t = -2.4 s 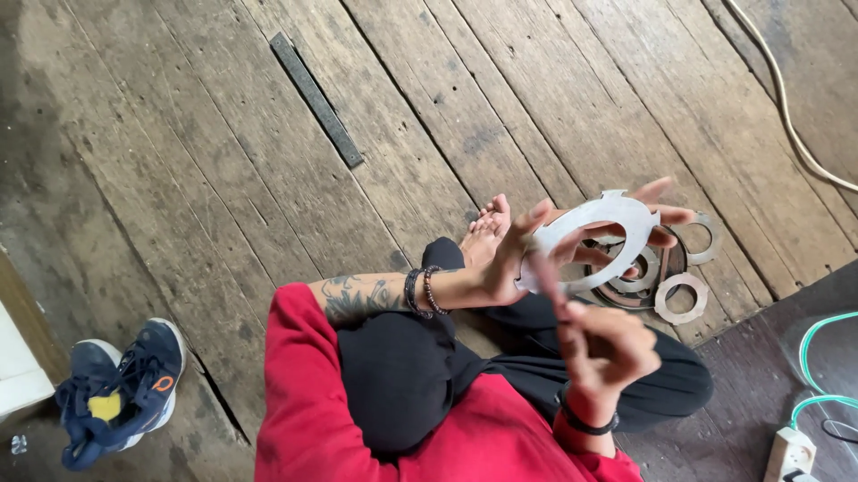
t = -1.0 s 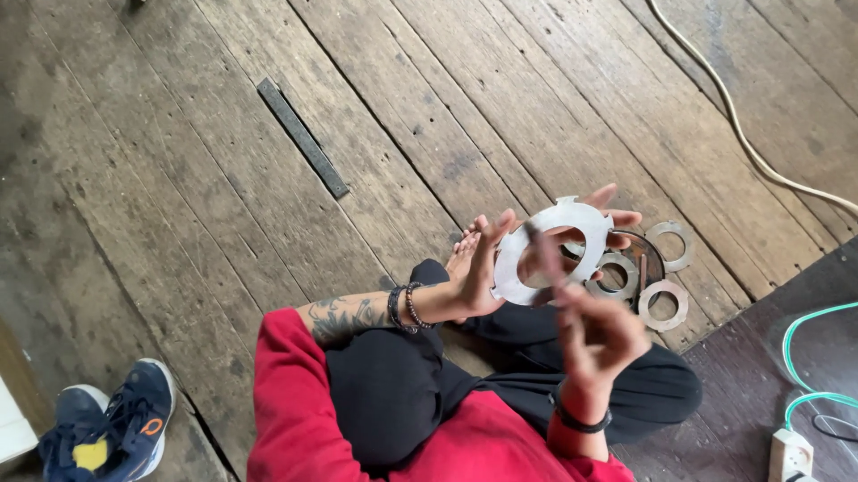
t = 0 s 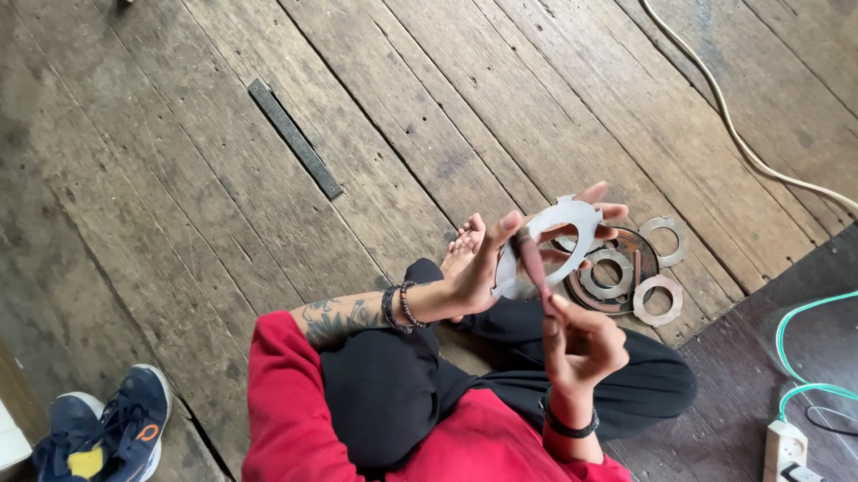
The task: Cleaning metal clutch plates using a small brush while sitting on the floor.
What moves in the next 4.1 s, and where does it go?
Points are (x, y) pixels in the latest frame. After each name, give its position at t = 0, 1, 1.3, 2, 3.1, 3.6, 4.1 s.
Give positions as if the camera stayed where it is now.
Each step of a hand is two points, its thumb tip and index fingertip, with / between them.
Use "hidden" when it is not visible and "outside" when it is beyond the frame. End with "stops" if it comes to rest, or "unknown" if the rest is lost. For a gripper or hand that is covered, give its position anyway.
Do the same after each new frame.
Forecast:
large tabbed metal clutch plate: (547, 249) (560, 243) (567, 256) (578, 255) (563, 238) (559, 258) (548, 242)
small pink-handled brush: (547, 297) (589, 288) (601, 295) (587, 324) (548, 321) (544, 326) (540, 319)
left hand: (515, 227)/(533, 238) (533, 242)/(607, 178) (522, 266)/(525, 234) (536, 242)/(599, 214) (541, 228)/(600, 197) (542, 263)/(591, 183) (497, 250)/(496, 209)
right hand: (556, 309)/(564, 295) (586, 311)/(605, 293) (600, 319)/(618, 296) (577, 339)/(570, 322) (556, 322)/(536, 315) (546, 324)/(553, 312) (546, 331)/(557, 318)

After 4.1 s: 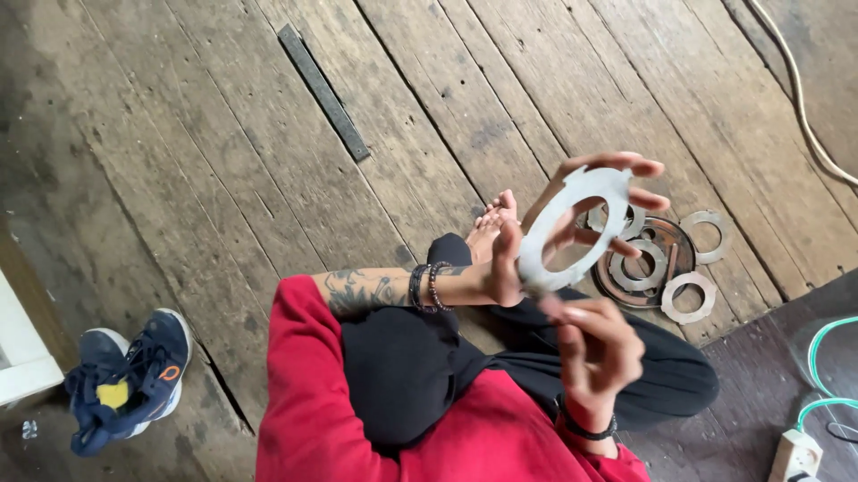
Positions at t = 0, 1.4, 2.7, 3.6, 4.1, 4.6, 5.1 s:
large tabbed metal clutch plate: (575, 228) (578, 238) (612, 258) (611, 261) (611, 263) (613, 239) (605, 233)
small pink-handled brush: (560, 315) (585, 292) (595, 295) (618, 288) (613, 290) (591, 284) (617, 254)
left hand: (520, 234)/(521, 187) (537, 217)/(637, 175) (598, 244)/(672, 233) (602, 245)/(674, 234) (604, 247)/(676, 234) (596, 234)/(669, 206) (585, 269)/(657, 199)
right hand: (565, 328)/(579, 316) (575, 309)/(585, 299) (591, 305)/(607, 300) (620, 301)/(635, 298) (624, 302)/(640, 293) (607, 297)/(620, 293) (618, 279)/(638, 256)

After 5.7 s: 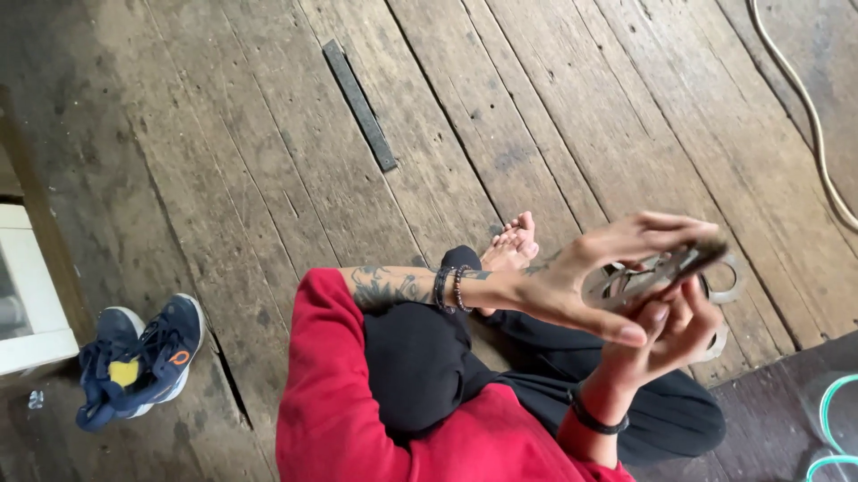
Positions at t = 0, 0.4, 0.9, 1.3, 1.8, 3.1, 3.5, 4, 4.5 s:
large tabbed metal clutch plate: (643, 278) (649, 253) (607, 248) (534, 278) (536, 291) (537, 272) (539, 261) (550, 273) (547, 276)
small pink-handled brush: (670, 281) (679, 276) (709, 258) (672, 179) (656, 190) (673, 205) (643, 212) (634, 213) (615, 229)
left hand: (645, 336)/(702, 235) (636, 281)/(708, 220) (556, 250)/(572, 216) (480, 250)/(562, 199) (501, 273)/(573, 219) (509, 296)/(600, 213) (501, 269)/(585, 233) (497, 227)/(590, 240) (503, 231)/(584, 248)
right hand: (657, 314)/(675, 288) (674, 284)/(708, 276) (704, 249)/(718, 253) (626, 188)/(659, 217) (603, 217)/(645, 221) (628, 200)/(640, 178) (624, 213)/(610, 212) (579, 230)/(580, 227) (547, 257)/(551, 249)

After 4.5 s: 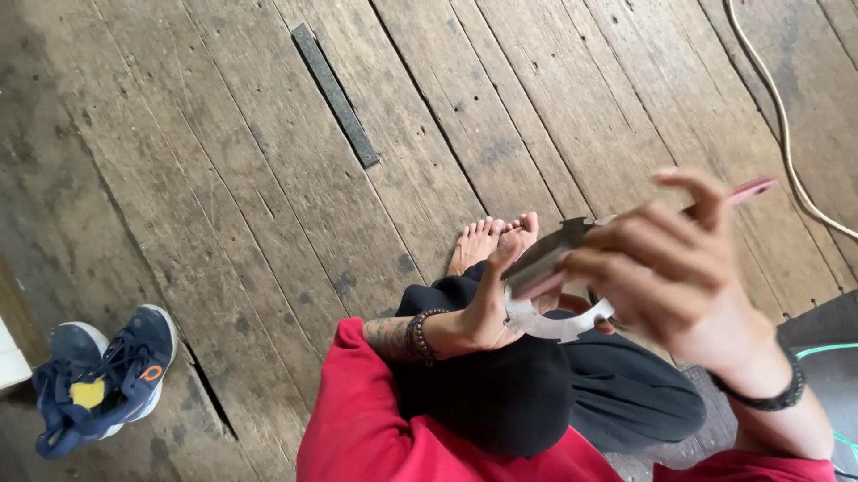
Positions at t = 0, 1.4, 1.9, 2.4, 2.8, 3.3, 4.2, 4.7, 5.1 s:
large tabbed metal clutch plate: (560, 280) (566, 278) (570, 285) (560, 282) (554, 271) (565, 281) (566, 272) (556, 241) (547, 227)
small pink-handled brush: (641, 237) (653, 234) (670, 223) (671, 225) (646, 225) (662, 252) (667, 233) (697, 245) (654, 275)
left hand: (513, 235)/(597, 250) (550, 276)/(562, 238) (528, 243)/(578, 223) (516, 246)/(556, 222) (512, 243)/(563, 220) (511, 242)/(594, 230) (518, 237)/(572, 218) (502, 201)/(571, 167) (493, 198)/(540, 159)
right hand: (567, 265)/(572, 257) (566, 262)/(577, 258) (577, 238)/(592, 246) (564, 247)/(582, 250) (551, 261)/(584, 239) (585, 257)/(592, 232) (579, 248)/(581, 231) (651, 238)/(662, 221) (583, 289)/(586, 267)

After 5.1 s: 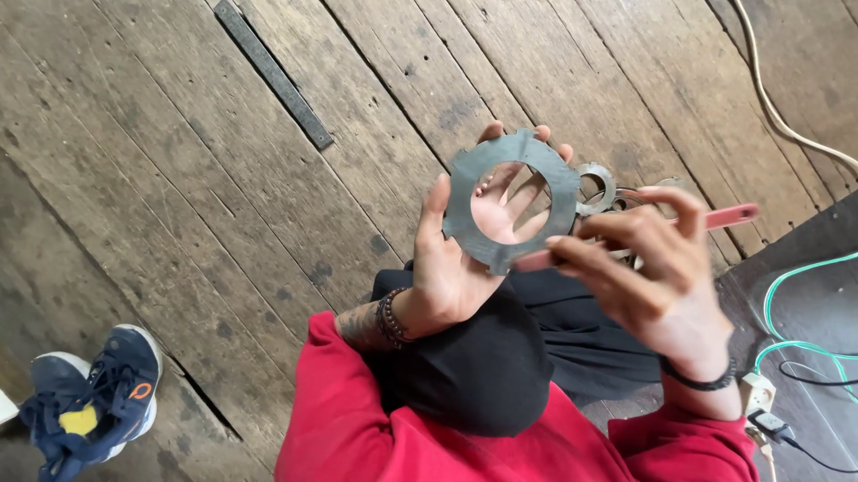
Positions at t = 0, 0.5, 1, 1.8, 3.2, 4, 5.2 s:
large tabbed metal clutch plate: (511, 201) (517, 202) (520, 203) (527, 220) (536, 232) (518, 224) (503, 223)
small pink-handled brush: (627, 240) (580, 280) (560, 284) (530, 274) (613, 223) (529, 263) (585, 231)
left hand: (448, 177)/(497, 124) (448, 188)/(495, 131) (455, 189)/(505, 117) (480, 203)/(546, 130) (477, 195)/(583, 154) (465, 198)/(553, 151) (427, 208)/(521, 148)
right hand: (556, 261)/(556, 239) (537, 286)/(544, 262) (531, 277)/(531, 264) (511, 274)/(514, 256) (558, 223)/(565, 204) (513, 247)/(511, 225) (568, 216)/(579, 202)

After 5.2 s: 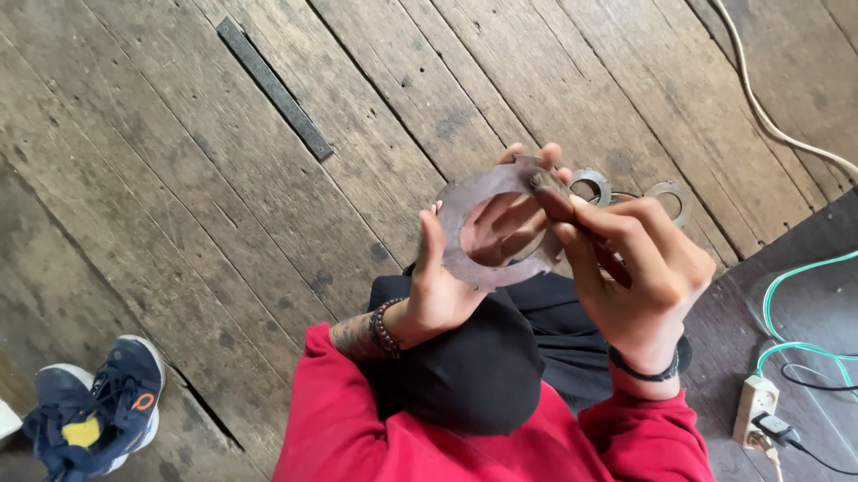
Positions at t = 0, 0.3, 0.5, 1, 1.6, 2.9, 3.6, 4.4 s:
large tabbed metal clutch plate: (503, 225) (513, 226) (502, 225) (510, 228) (506, 213) (502, 211) (519, 244) (578, 202)
small pink-handled brush: (586, 232) (599, 224) (596, 236) (691, 222) (632, 251) (554, 271) (608, 207) (657, 293)
left hand: (427, 212)/(520, 147) (446, 230)/(526, 157) (426, 234)/(514, 148) (417, 208)/(519, 147) (421, 191)/(520, 142) (418, 201)/(513, 168) (448, 247)/(535, 203) (513, 229)/(521, 148)
right hand: (569, 216)/(580, 203) (577, 212)/(590, 197) (578, 223)/(585, 205) (589, 211)/(636, 211) (542, 249)/(564, 254) (513, 274)/(510, 259) (577, 180)/(592, 172) (614, 259)/(620, 249)

